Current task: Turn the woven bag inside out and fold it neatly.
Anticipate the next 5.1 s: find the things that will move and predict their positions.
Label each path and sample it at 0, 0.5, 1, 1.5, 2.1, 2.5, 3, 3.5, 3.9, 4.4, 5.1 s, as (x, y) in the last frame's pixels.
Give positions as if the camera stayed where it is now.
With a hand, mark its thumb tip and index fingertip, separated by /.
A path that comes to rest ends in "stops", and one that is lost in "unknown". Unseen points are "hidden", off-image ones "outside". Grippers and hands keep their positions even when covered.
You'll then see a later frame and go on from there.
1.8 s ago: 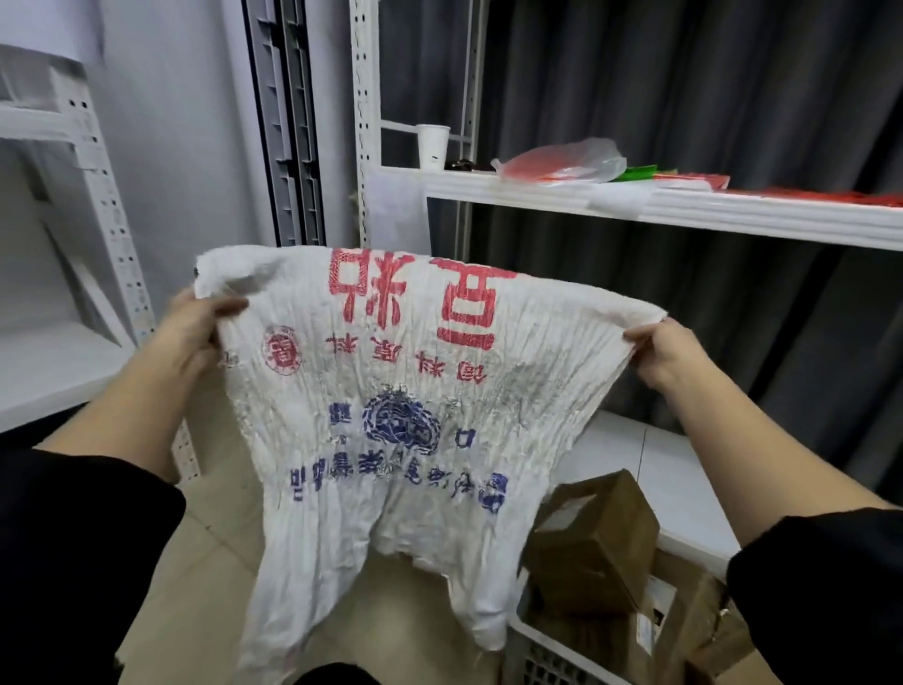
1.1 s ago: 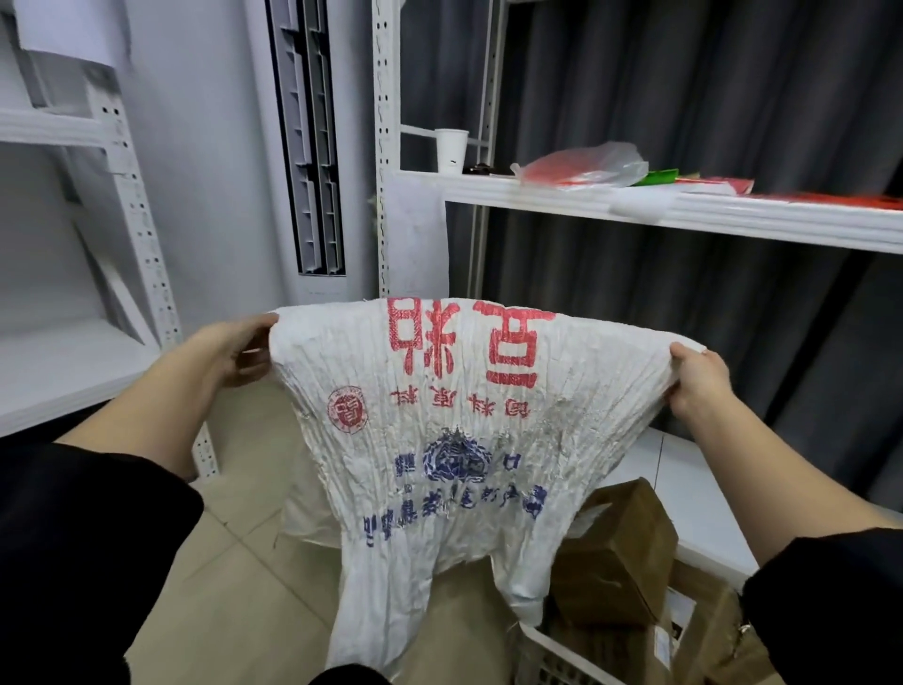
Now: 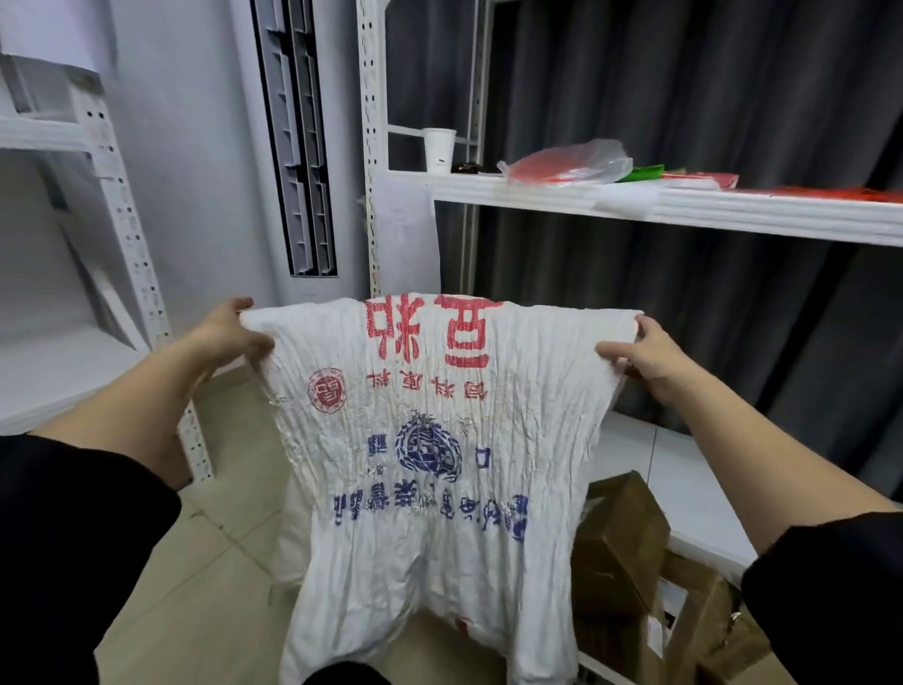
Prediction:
white printed woven bag: (430, 459) (429, 418) (405, 454) (421, 458) (458, 438) (464, 444) (452, 446) (432, 466) (427, 454) (404, 435) (386, 432)
left hand: (271, 343)/(251, 307) (286, 307)/(264, 301) (394, 300)/(376, 296) (449, 272)/(464, 293) (414, 276)/(383, 260) (376, 226)/(374, 278) (398, 208)/(358, 185) (432, 238)/(419, 254) (345, 221)/(343, 233) (255, 215)/(246, 236) (230, 201)/(238, 225)
right hand: (595, 349)/(617, 325) (603, 310)/(628, 304) (484, 312)/(473, 320) (429, 340)/(424, 298) (552, 299)/(545, 288) (578, 267)/(570, 279) (537, 266)/(526, 273) (474, 411)/(479, 371) (494, 425)/(515, 393) (552, 441)/(541, 450) (560, 512)/(565, 503)

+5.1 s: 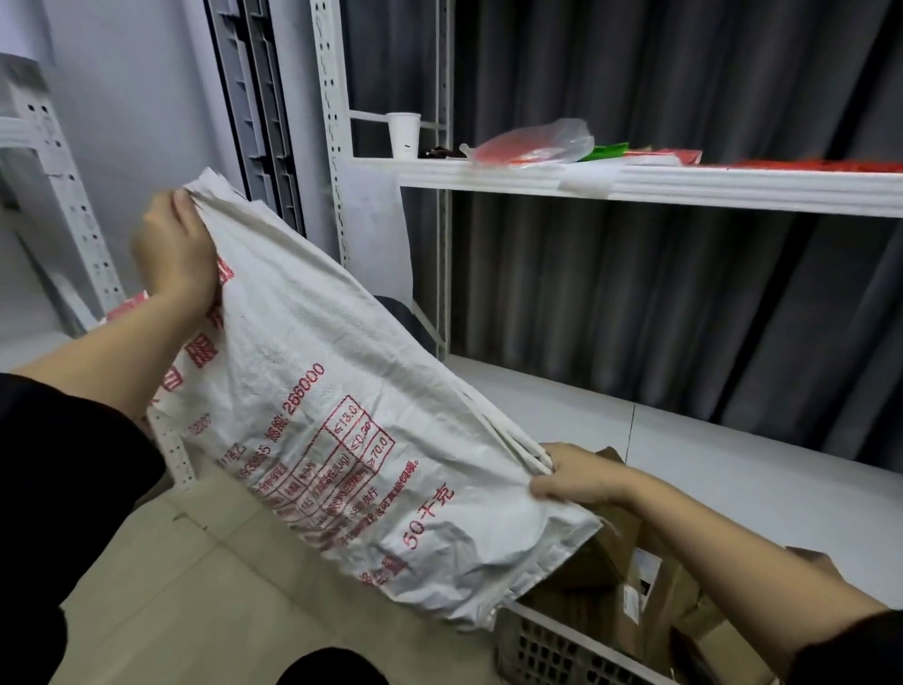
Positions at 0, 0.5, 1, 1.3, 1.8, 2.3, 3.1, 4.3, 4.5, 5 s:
white printed woven bag: (350, 421) (336, 396) (344, 408) (342, 411) (352, 425) (406, 421) (448, 423) (506, 348) (509, 376) (444, 458)
left hand: (173, 192)/(186, 216) (138, 193)/(160, 224) (128, 215)/(149, 235) (114, 223)/(126, 243) (114, 239)/(111, 261) (253, 305)/(239, 308) (245, 229)/(252, 257) (409, 329)/(430, 335) (441, 315)/(428, 315) (417, 316)/(420, 326)
right hand: (530, 490)/(534, 480) (521, 465)/(506, 418) (524, 454)/(525, 431) (536, 423)/(544, 409) (572, 405)/(575, 410) (593, 390)/(608, 403) (679, 380)/(679, 401) (584, 279)/(576, 280) (592, 298)/(581, 304) (547, 392)/(515, 423)

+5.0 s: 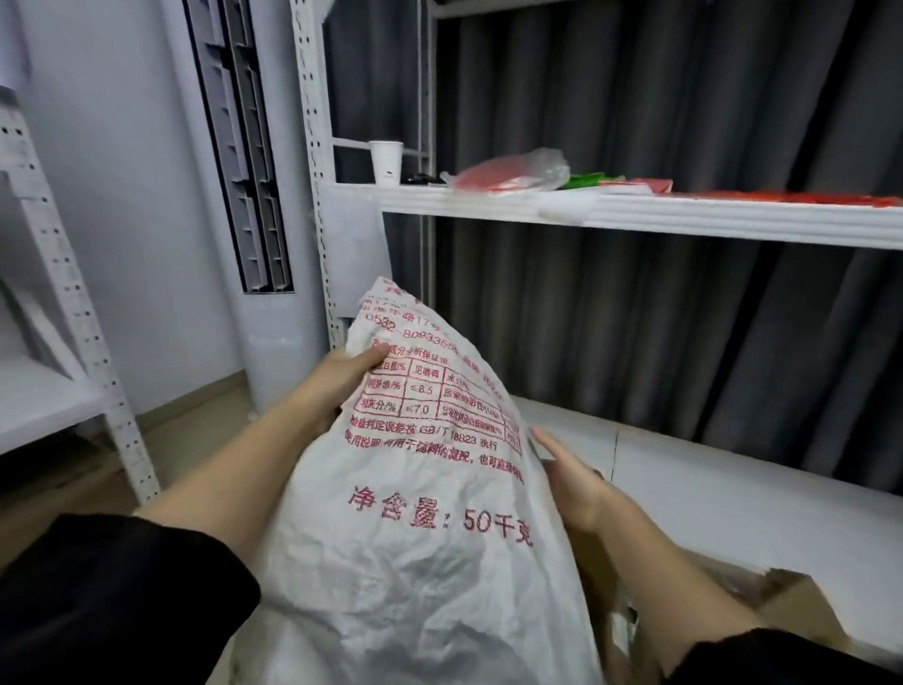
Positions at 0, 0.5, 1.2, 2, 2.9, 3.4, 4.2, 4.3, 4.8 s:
white printed woven bag: (423, 487) (426, 445) (489, 473) (480, 467) (441, 445) (467, 417) (441, 420) (439, 440) (374, 489)
left hand: (395, 343)/(398, 352) (405, 339)/(423, 336) (395, 453)/(391, 378) (364, 375)/(359, 368) (347, 382)/(335, 373) (368, 468)/(392, 473) (324, 481)/(362, 462) (358, 484)/(368, 472) (306, 502)/(281, 476)
right hand: (527, 417)/(496, 449) (517, 426)/(463, 441) (575, 390)/(554, 376) (568, 373)/(571, 370) (513, 445)/(505, 439) (550, 393)/(549, 386) (523, 388)/(507, 397) (517, 397)/(500, 407) (436, 484)/(452, 449)

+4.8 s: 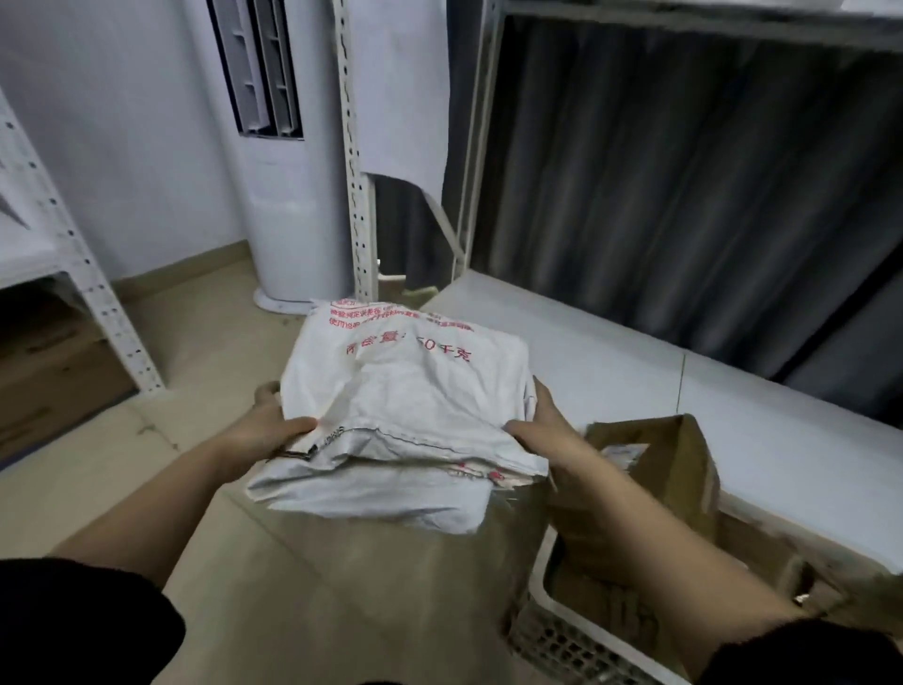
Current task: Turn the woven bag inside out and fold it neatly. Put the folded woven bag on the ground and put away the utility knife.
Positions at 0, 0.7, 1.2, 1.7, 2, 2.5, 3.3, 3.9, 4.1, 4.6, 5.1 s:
white printed woven bag: (405, 410) (397, 482) (401, 491) (401, 484) (407, 479) (456, 502) stops
left hand: (317, 424)/(284, 383) (385, 486)/(367, 456) (369, 566)/(375, 513) (357, 587)/(351, 550) (367, 560)/(365, 520) (404, 501)/(398, 485) (888, 507)/(848, 496) outside outside outside outside
right hand: (496, 422)/(517, 374) (435, 511)/(458, 487) (401, 623)/(420, 561) (406, 574)/(417, 527) (403, 605)/(412, 547) (424, 524)/(434, 511) outside outside outside outside outside

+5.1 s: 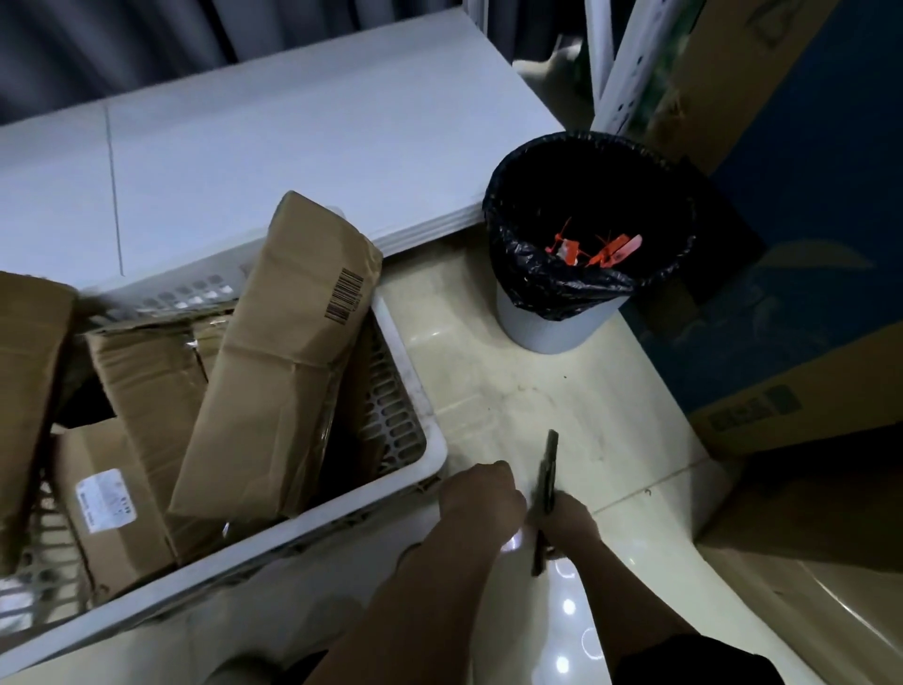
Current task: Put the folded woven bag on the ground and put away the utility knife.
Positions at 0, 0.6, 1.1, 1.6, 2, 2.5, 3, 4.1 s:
metal utility knife: (545, 497) (511, 357) hidden hidden hidden hidden hidden outside
left hand: (510, 482)/(498, 485) (506, 456)/(500, 439) unknown
right hand: (532, 510)/(536, 509) (473, 405)/(500, 401) unknown

